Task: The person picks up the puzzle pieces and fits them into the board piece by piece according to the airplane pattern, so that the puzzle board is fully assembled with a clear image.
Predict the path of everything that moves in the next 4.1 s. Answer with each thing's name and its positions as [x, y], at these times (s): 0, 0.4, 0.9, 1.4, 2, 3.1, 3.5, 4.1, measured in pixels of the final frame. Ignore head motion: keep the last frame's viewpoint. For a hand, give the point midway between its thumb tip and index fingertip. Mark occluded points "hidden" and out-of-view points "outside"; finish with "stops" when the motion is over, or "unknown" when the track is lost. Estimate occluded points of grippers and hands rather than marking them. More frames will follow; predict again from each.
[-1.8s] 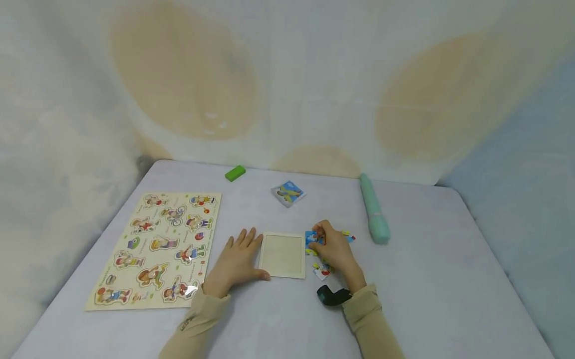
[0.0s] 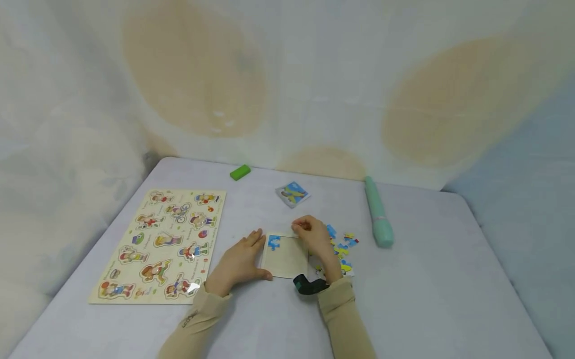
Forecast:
blue sky edge puzzle piece: [331, 231] [331, 230] [325, 225] [291, 237] [284, 242] stops
right hand: [295, 225] [332, 231] [328, 223] [298, 234] [289, 237] [284, 238] [285, 235] [348, 234]

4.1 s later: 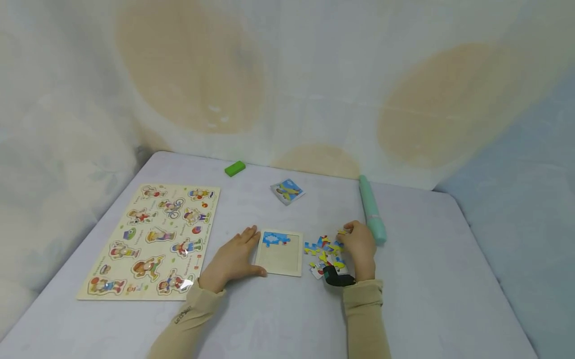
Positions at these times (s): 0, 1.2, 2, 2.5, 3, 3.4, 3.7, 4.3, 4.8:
airplane red tail puzzle piece: [342, 235] [327, 224] [294, 241] stops
blue and yellow edge puzzle piece: [336, 246] [336, 246] [336, 246] [336, 246] [337, 241] [338, 238] [335, 236] [303, 247] [291, 251]
right hand: [342, 232] [329, 226] [295, 234] [294, 237] [316, 224] [340, 232] [336, 235] [305, 240] [292, 247]

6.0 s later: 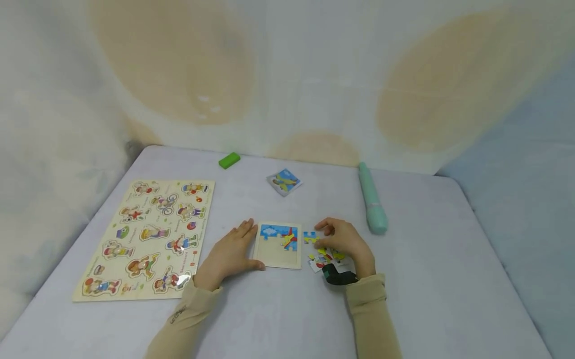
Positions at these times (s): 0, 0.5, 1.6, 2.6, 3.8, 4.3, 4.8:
airplane wingtip and sky puzzle piece: [310, 237] [314, 225] [267, 242] stops
yellow fuselage puzzle piece: [332, 243] [332, 243] [332, 243] [332, 243] [333, 239] [322, 231] [302, 235]
right hand: [317, 236] [321, 234] [277, 243] [275, 244] [334, 237] [324, 225] [306, 226]

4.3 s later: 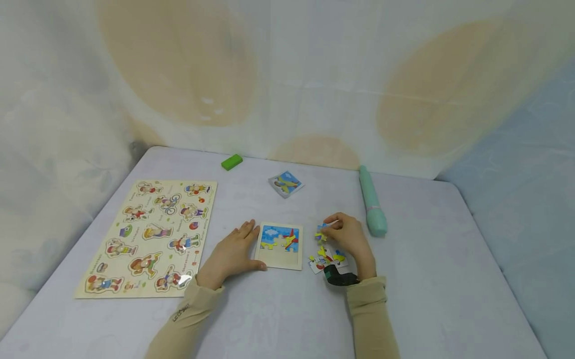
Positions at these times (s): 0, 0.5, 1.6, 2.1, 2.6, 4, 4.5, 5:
yellow fuselage puzzle piece: [323, 232] [303, 236] [280, 245] stops
airplane red nose puzzle piece: [317, 263] [317, 263] [317, 263] [317, 263] [317, 263] [315, 243] [272, 252] [267, 256]
right hand: [325, 227] [307, 227] [282, 234] [282, 237] [307, 228] [312, 239] [277, 246] [267, 252]

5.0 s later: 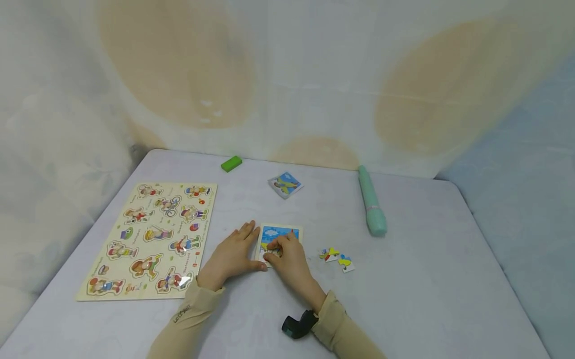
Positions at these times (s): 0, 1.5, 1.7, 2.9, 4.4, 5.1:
yellow red and white puzzle piece: [329, 254] [328, 250] [330, 241] [283, 252] [279, 259] [279, 259]
right hand: [267, 253] [331, 249] [331, 243] [288, 249] [326, 238] [344, 261]

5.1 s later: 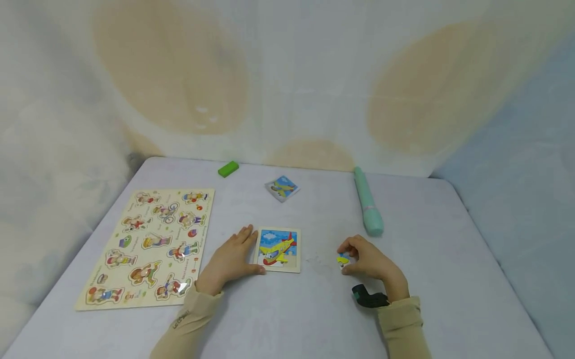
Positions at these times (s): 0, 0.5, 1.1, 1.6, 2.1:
yellow wing white corner puzzle piece: [344, 260] [339, 254] [306, 255] [288, 259] [289, 261]
right hand: [342, 262] [341, 249] [310, 249] [293, 254] [292, 256]

